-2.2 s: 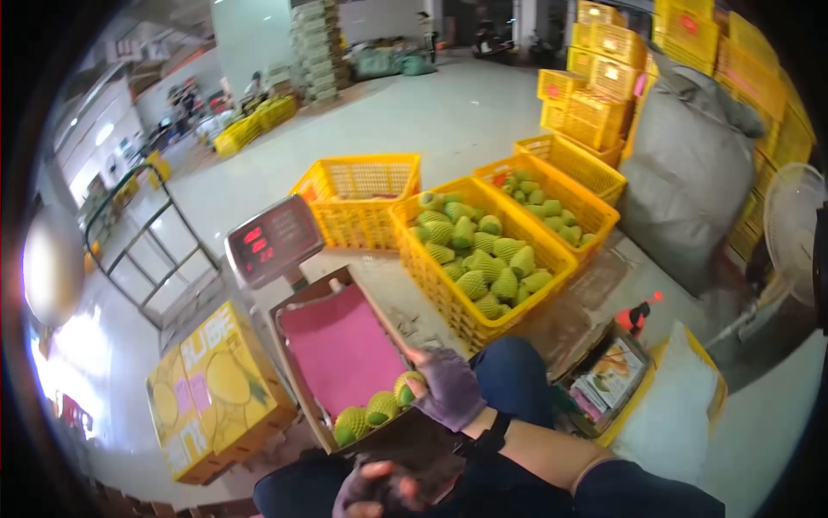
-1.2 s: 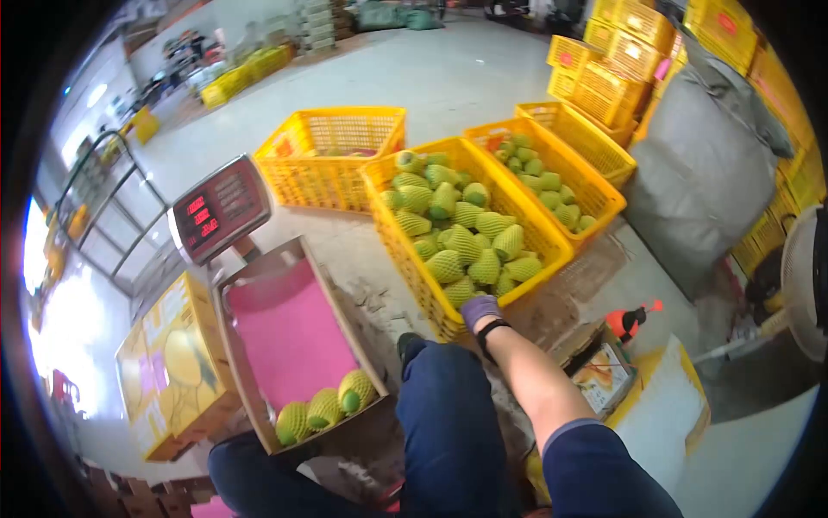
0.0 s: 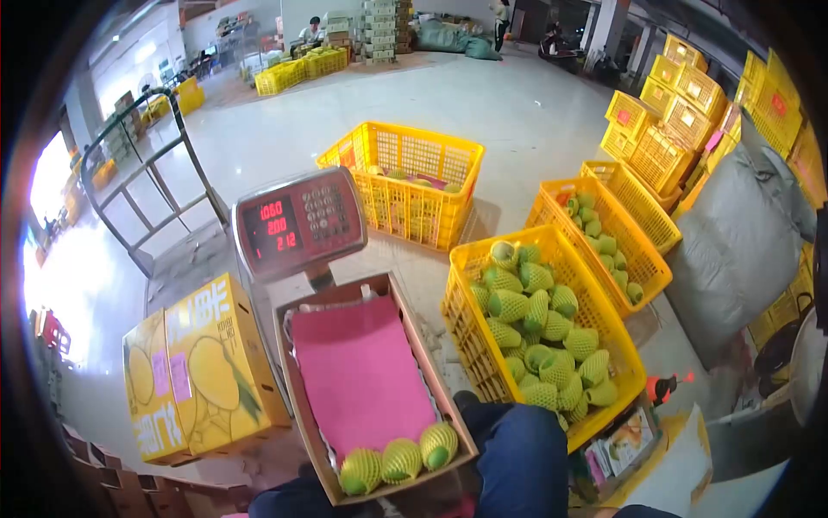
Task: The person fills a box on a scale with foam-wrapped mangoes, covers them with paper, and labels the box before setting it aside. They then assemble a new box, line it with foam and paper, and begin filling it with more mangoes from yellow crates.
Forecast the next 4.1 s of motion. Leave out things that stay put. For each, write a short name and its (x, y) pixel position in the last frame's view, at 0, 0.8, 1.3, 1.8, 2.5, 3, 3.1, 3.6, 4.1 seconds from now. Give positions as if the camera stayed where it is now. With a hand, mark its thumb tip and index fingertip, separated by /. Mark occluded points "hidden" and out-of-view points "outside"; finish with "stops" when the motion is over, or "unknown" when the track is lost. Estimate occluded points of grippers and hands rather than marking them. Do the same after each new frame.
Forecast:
foam-wrapped mango: hidden hidden hidden hidden hidden (564, 371) (564, 371) (557, 362) (444, 465)
left hand: (287, 517)/(285, 509) (283, 511)/(279, 500) (279, 514)/(273, 503) outside (223, 488)/(205, 468) (289, 474)/(265, 443) (300, 460)/(277, 430) (322, 407)/(307, 383) (411, 440)/(446, 429)
right hand: (532, 491)/(533, 475) (524, 466)/(525, 452) (518, 473)/(519, 460) (533, 474)/(533, 463) (596, 407)/(598, 398) (553, 444)/(555, 437) (562, 425)/(565, 414) (556, 378)/(568, 345) (493, 442)/(476, 429)

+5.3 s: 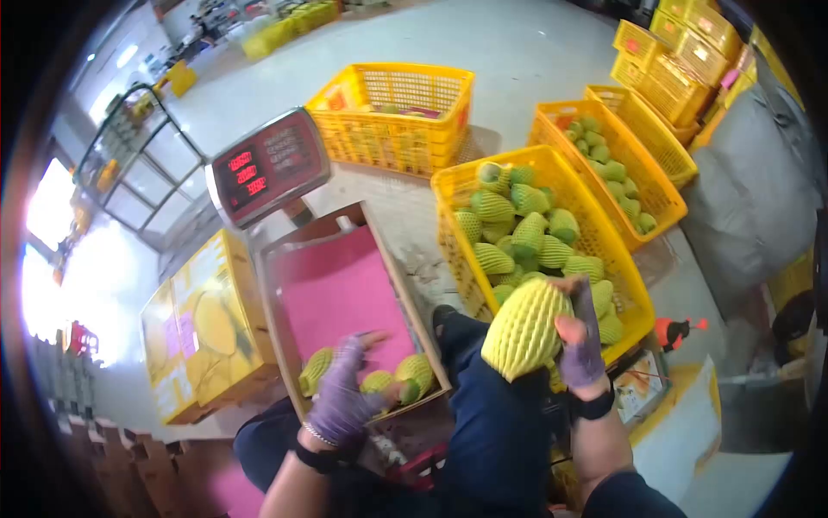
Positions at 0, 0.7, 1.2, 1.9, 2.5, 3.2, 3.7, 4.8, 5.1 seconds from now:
foam-wrapped mango: (528, 329) (364, 356) (356, 359) stops
foam-wrapped mango: hidden hidden (527, 336) (525, 327) (406, 374) (399, 344) (393, 337) stops
foam-wrapped mango: hidden (529, 234) (529, 234) (529, 234) (529, 234) (527, 224) (470, 336) (317, 336) (321, 329)
foam-wrapped mango: hidden hidden hidden hidden hidden hidden hidden (483, 251) (516, 261)
left hand: (404, 395)/(381, 338) (382, 372)/(368, 341) (371, 371)/(365, 340) (373, 372)/(360, 340) (399, 381)/(399, 351) (408, 358)/(397, 326) (447, 347)/(450, 323) (327, 347)/(315, 316) (334, 332)/(317, 299)
right hand: (549, 319)/(548, 284) (547, 423)/(549, 416) (514, 443)/(514, 435) (535, 338)/(540, 306) (501, 394)/(500, 360) (517, 237)/(542, 230) (497, 353)/(505, 308) (483, 265)/(476, 243) (531, 247)/(536, 244)

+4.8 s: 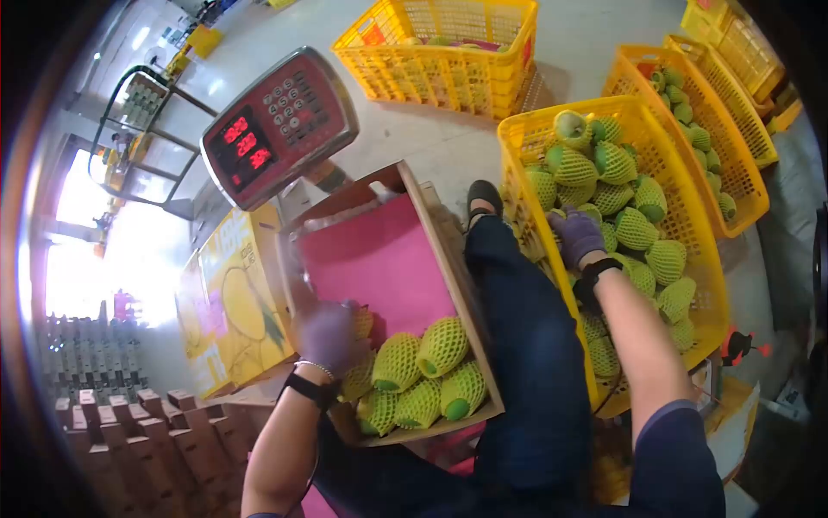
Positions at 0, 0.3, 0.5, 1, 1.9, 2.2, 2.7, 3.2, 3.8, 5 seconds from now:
foam-wrapped mango: (559, 227) (606, 262) (559, 343) (384, 318) (378, 319) stops
foam-wrapped mango: hidden hidden hidden (676, 288) (407, 281) (426, 304) stops
foam-wrapped mango: hidden hidden hidden hidden (635, 230) (632, 225) (608, 307) (339, 282) (322, 285) (322, 285)
foam-wrapped mango: hidden hidden hidden hidden hidden hidden hidden (653, 250) (457, 322) hidden
left hand: (364, 344)/(349, 306) (371, 334)/(348, 293) (522, 388)/(508, 324) (394, 333)/(388, 299) (429, 301)/(406, 266) (448, 319)/(434, 276) (573, 377)/(569, 309) (342, 287)/(328, 252) (463, 347)/(457, 272) (409, 251)/(389, 215)
right hand: (556, 242)/(550, 213) (627, 244)/(630, 236) (589, 331)/(595, 311) (660, 295)/(692, 280) (633, 247)/(641, 212) (624, 229)/(621, 205) (626, 307)/(636, 271) (655, 269)/(669, 236) (523, 291)/(510, 227) (561, 174)/(562, 137)

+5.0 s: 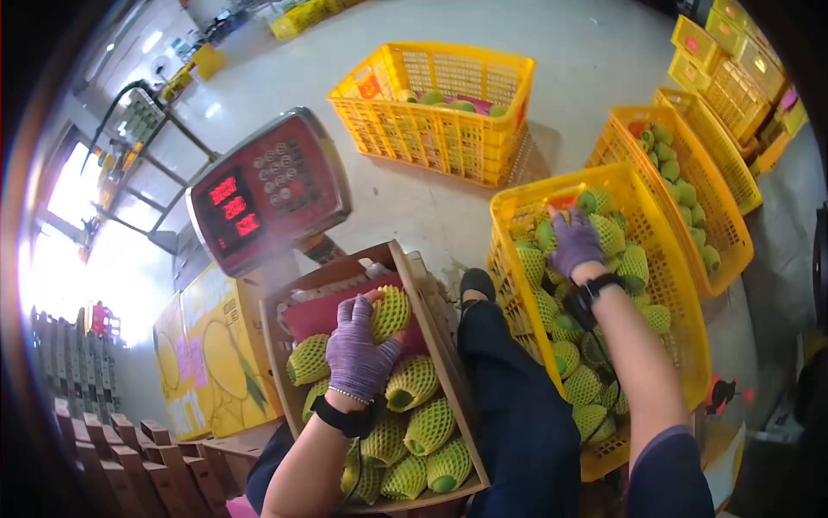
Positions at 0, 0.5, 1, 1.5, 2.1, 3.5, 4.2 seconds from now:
foam-wrapped mango: (387, 312) (395, 334) stops
foam-wrapped mango: (567, 231) (560, 306) (314, 314) (296, 319) stops
foam-wrapped mango: hidden hidden (591, 236) (559, 303) (349, 307) hidden (339, 314)
foam-wrapped mango: hidden hidden hidden hidden (534, 258) (382, 280) (377, 293)
foam-wrapped mango: hidden hidden hidden hidden hidden (558, 228) (453, 460)
left hand: (400, 337)/(380, 300) (470, 378)/(451, 318) (320, 328)/(308, 296) (403, 365)/(386, 307) (357, 322)/(347, 286) (397, 304)/(388, 267) (444, 507)/(427, 441)
right hand: (552, 251)/(554, 213) (565, 301)/(577, 267) (590, 254)/(577, 223) (578, 285)/(587, 270) (530, 276)/(523, 245) (546, 240)/(549, 210) (475, 498)/(487, 434)

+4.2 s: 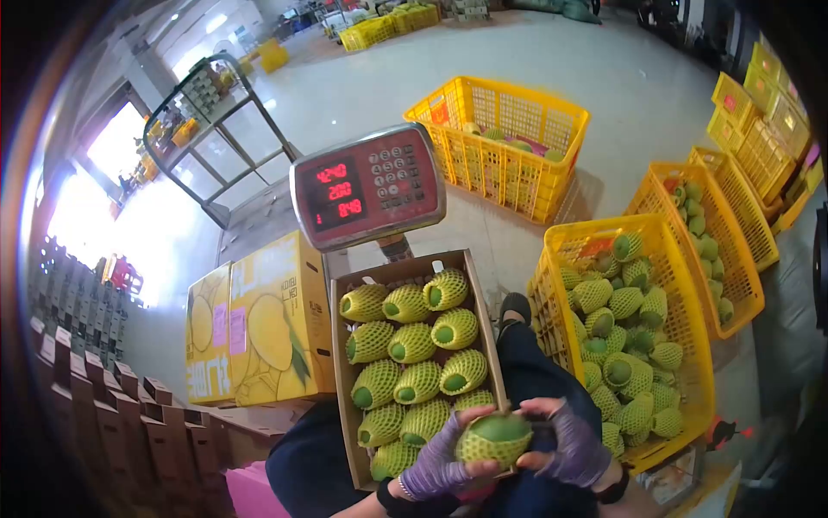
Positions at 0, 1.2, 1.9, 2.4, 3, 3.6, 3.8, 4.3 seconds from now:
cardboard box with pink lining: (414, 365) (414, 365) (414, 365) (414, 365) (414, 365) (414, 365) (422, 370) (417, 401)
foam-wrapped mango: (493, 440) (449, 453) (443, 450) (443, 450) (443, 450) (443, 450) (443, 450) (441, 477)
foam-wrapped mango: hidden hidden (680, 409) (647, 388) (415, 438) stops
left hand: (496, 465)/(487, 407) (449, 481)/(431, 446) (432, 470)/(413, 432) (427, 463)/(410, 434) (350, 480)/(324, 455) (352, 440)/(328, 414) (360, 442)/(349, 430) (356, 474)/(340, 459)
right hand: (523, 457)/(540, 400) (691, 423)/(676, 437) (652, 416)/(665, 409) (624, 412)/(655, 375) (559, 389)/(570, 373) (527, 406)/(538, 390) (500, 439)/(515, 414) (456, 506)/(450, 470)

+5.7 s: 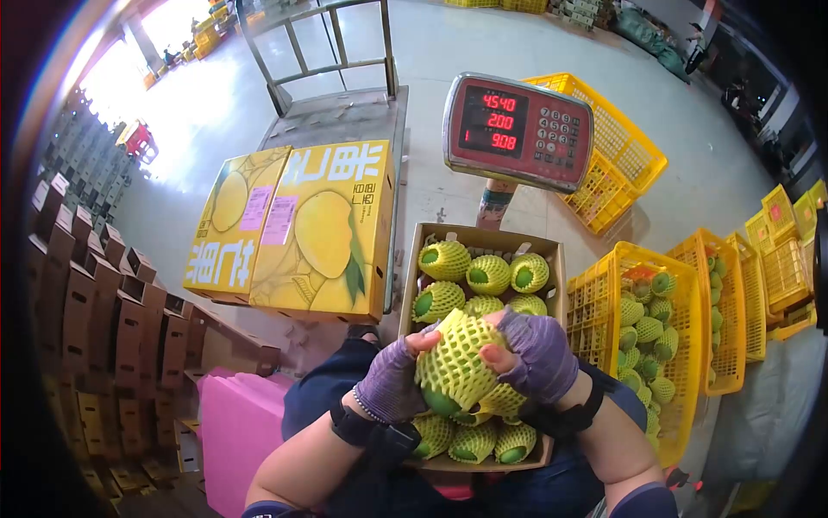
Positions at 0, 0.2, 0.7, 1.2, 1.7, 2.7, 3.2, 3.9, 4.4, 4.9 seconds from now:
foam-wrapped mango: (458, 363) (430, 346) (456, 220) (470, 246) stops
foam-wrapped mango: (505, 398) (505, 398) (505, 398) (505, 398) (510, 391) (577, 382) (573, 236) (557, 254) (562, 259) (575, 300)
left hand: (433, 332)/(473, 325) (404, 312)/(444, 304) (467, 238)/(457, 198) (459, 263)/(472, 234) (461, 255)/(473, 234) (554, 387)/(548, 342) (535, 254)/(542, 213) (510, 267)/(527, 239) (508, 271)/(521, 238) (263, 351)/(255, 353)
right hand: (478, 358)/(480, 322) (479, 324)/(473, 290) (451, 287)/(448, 265) (455, 294)/(443, 274) (510, 390)/(489, 347) (557, 387)/(573, 340) (492, 302)/(498, 259) (495, 312)/(509, 281) (546, 308)/(549, 261) (623, 458)/(621, 423)

